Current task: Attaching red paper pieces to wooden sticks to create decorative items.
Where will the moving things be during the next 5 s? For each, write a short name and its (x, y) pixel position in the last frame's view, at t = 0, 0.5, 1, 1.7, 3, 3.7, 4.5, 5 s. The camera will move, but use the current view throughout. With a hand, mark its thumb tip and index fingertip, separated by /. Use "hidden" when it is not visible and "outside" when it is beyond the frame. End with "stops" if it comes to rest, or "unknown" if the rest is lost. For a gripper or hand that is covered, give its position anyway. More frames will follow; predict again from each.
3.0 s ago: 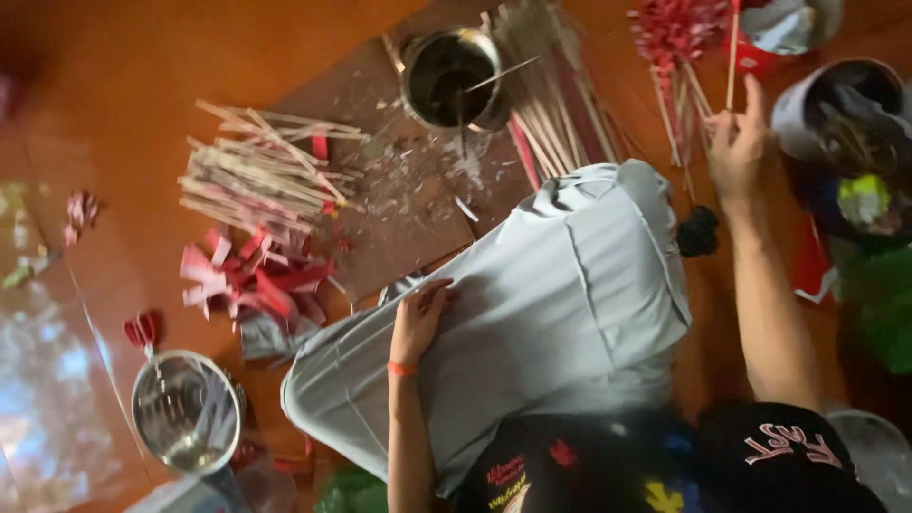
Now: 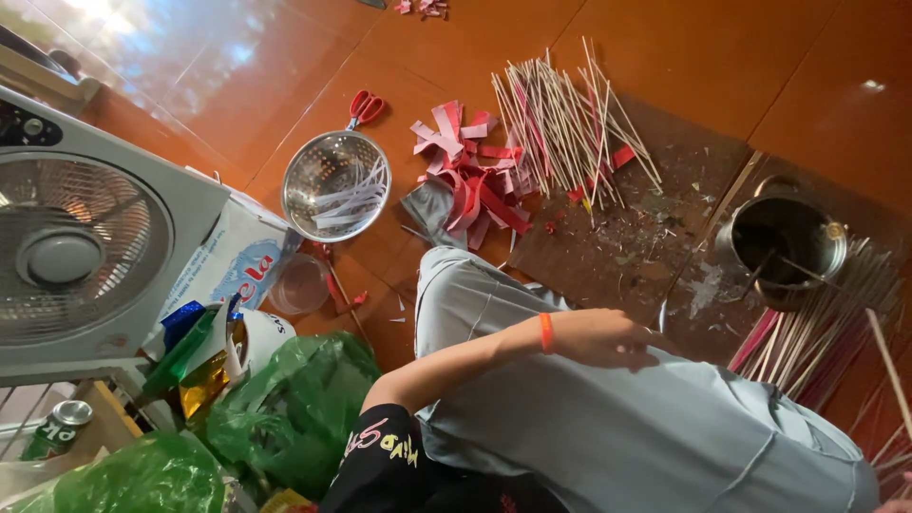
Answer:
thin wooden stick: hidden (831, 329) (810, 302) (817, 342) (849, 395) (788, 379) (644, 334) (696, 353)
red fringed paper strip: hidden hidden hidden hidden hidden (539, 220) (585, 235) (585, 235)
left hand: (651, 365)/(682, 353) (569, 307)/(576, 303) (483, 208)/(477, 210) (477, 228)/(464, 228) (527, 209)/(531, 203) (565, 270)/(573, 267) (655, 314)/(667, 355) (658, 357)/(657, 368)

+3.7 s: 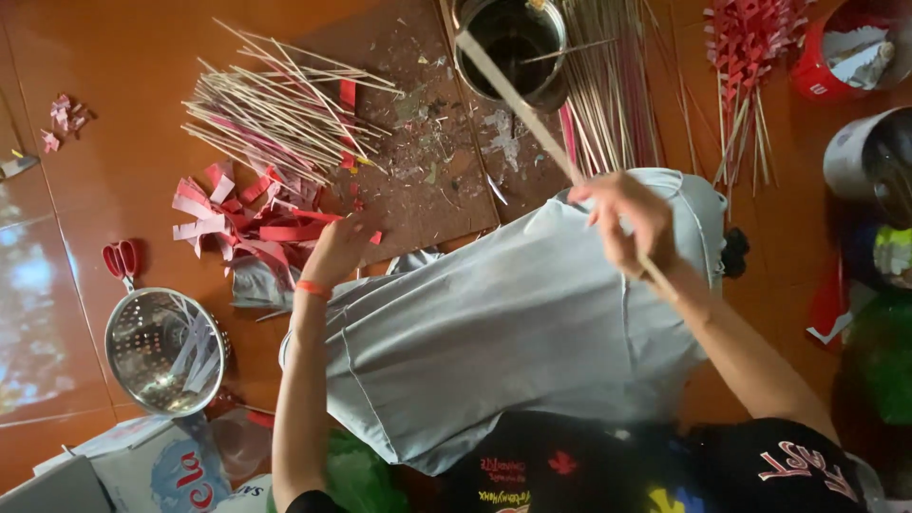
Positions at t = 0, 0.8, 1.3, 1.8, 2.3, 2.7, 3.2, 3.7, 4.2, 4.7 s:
thin wooden stick: (567, 167) (423, 263) (454, 252) (458, 231) (478, 243) (482, 224) (467, 261) (454, 266) (475, 249) (482, 245)
red fringed paper strip: (311, 218) (286, 249) (286, 249) (286, 249) (279, 275) (279, 279) (39, 389) (348, 297) (394, 242) (385, 251)
left hand: (374, 232)/(381, 219) (410, 243)/(455, 259) (451, 267)/(468, 268) (353, 227)/(358, 221) (362, 232)/(361, 232) (360, 226)/(363, 226) (396, 254)/(396, 236) (363, 246)/(394, 260) (396, 277)/(388, 192) (424, 261)/(407, 220)
right hand: (599, 198)/(582, 199) (467, 251)/(443, 238) (439, 219)/(424, 230) (447, 201)/(432, 212) (467, 204)/(450, 212) (474, 202)/(456, 209) (450, 224)/(432, 231) (440, 259)/(427, 272) (462, 225)/(438, 239) (470, 208)/(441, 226)

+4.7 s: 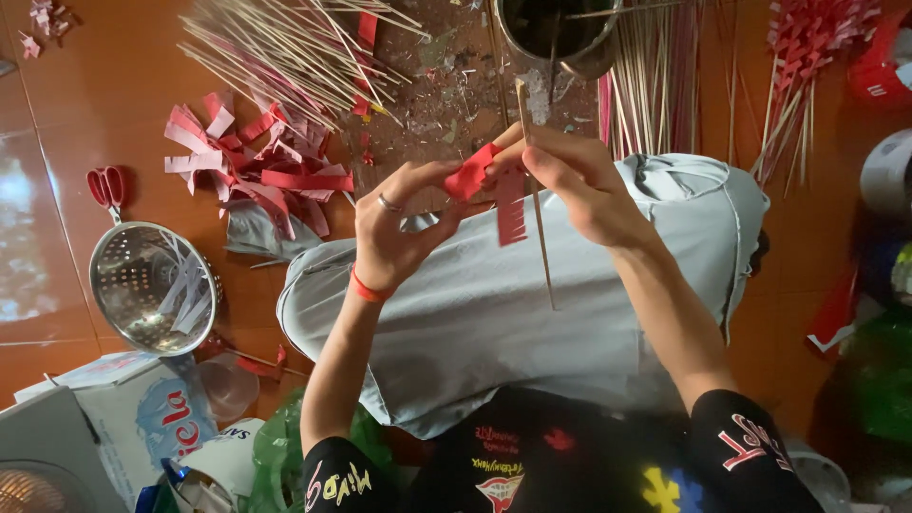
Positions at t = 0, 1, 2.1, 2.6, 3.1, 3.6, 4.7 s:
thin wooden stick: (536, 197) (516, 221) (547, 177) (519, 219) (513, 234) (503, 241) (503, 241)
red fringed paper strip: (487, 178) (456, 166) (502, 108) (452, 165) (440, 163) (464, 171) (476, 172)
left hand: (461, 210)/(450, 162) (437, 172)/(435, 153) (460, 189)/(463, 178) (436, 169)/(439, 162) (438, 168)/(418, 138) (429, 161)/(445, 151) (408, 158)/(458, 153)
right hand: (529, 153)/(490, 172) (496, 191)/(466, 195) (557, 133)/(507, 123) (505, 185)/(472, 175) (494, 212)/(469, 200) (476, 225)/(468, 208) (476, 219)/(474, 205)

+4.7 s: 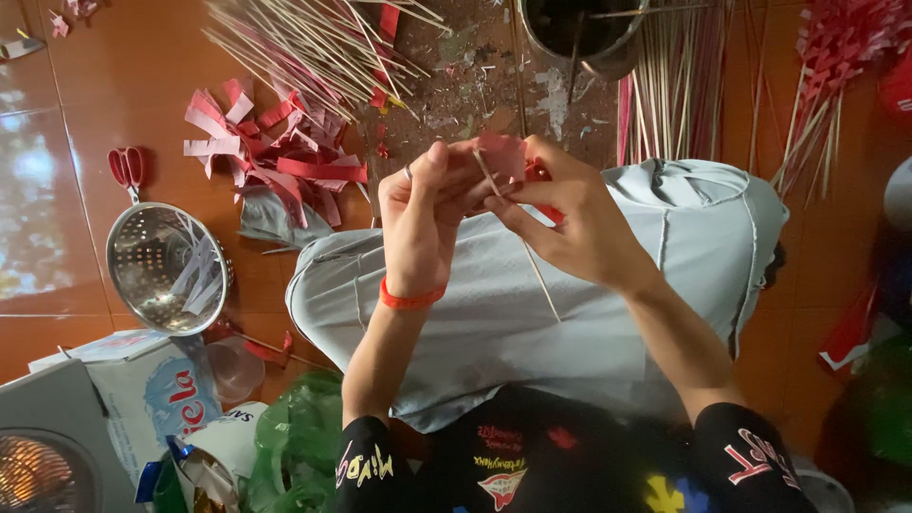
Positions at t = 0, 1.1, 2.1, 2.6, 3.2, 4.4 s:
thin wooden stick: (519, 237) (516, 241) (510, 243) (523, 244) (529, 246) (527, 256)
red fringed paper strip: (510, 162) (502, 173) (516, 162) (535, 184) (544, 192) (543, 207)
left hand: (427, 149)/(477, 146) (451, 165)/(461, 134) (461, 172)/(431, 127) (486, 188)/(447, 128) (495, 190)/(479, 151) (513, 215)/(508, 214)
right hand: (492, 213)/(491, 199) (489, 218)/(476, 207) (496, 213)/(525, 134) (505, 183)/(549, 106) (513, 191)/(580, 101) (528, 210)/(581, 94)

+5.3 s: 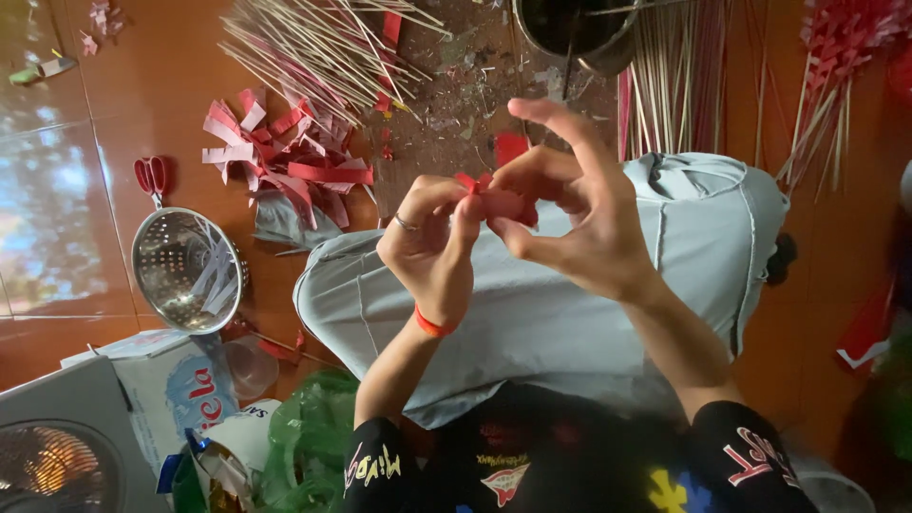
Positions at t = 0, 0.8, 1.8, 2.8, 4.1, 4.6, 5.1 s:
thin wooden stick: (475, 235) (474, 261) (490, 216) (484, 203) (531, 139) (516, 139) (519, 134)
red fringed paper strip: (504, 200) (504, 203) (513, 195) (513, 172) (576, 79) (567, 98) (566, 99)
left hand: (475, 200)/(469, 197) (486, 210)/(480, 205) (492, 227)/(492, 189) (480, 211)/(487, 193) (489, 209)/(499, 199) (485, 204)/(489, 194) (486, 207)/(483, 198)
right hand: (499, 227)/(527, 106) (497, 218)/(547, 90) (505, 209)/(565, 83) (500, 199)/(541, 94) (574, 93)/(601, 20) (554, 100)/(583, 15) (572, 87)/(598, 23)

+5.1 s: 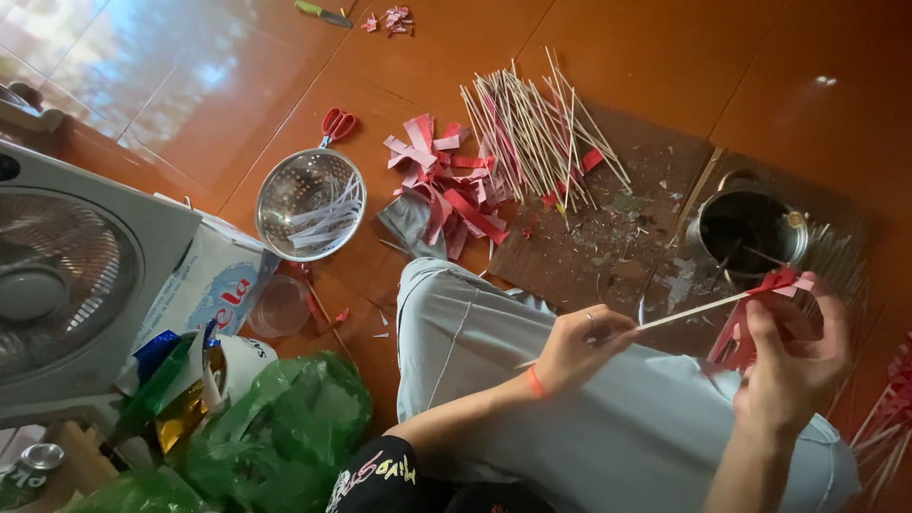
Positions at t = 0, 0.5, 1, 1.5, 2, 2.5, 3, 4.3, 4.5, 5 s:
thin wooden stick: (695, 309) (695, 308) (698, 308) (694, 307) (686, 302) (692, 299) (695, 305) (654, 296) stops
red fringed paper strip: (750, 313) (734, 338) (729, 324) (725, 313) (722, 324) (725, 313) (721, 313) (693, 292) (685, 290) (677, 292)
left hand: (634, 336)/(634, 328) (631, 335)/(635, 326) (634, 332)/(637, 327) (633, 332)/(636, 326) (631, 327)/(633, 318) (637, 330)/(639, 321) (628, 328)/(638, 337) (615, 327)/(613, 327) (614, 325)/(615, 326) (614, 320)/(627, 323)
right hand: (754, 310)/(798, 288) (741, 310)/(788, 280) (737, 313)/(776, 289) (720, 313)/(762, 284) (721, 318)/(759, 286) (717, 316)/(751, 291) (711, 318)/(743, 287) (679, 312)/(725, 276) (668, 315)/(712, 278) (662, 318)/(706, 279)

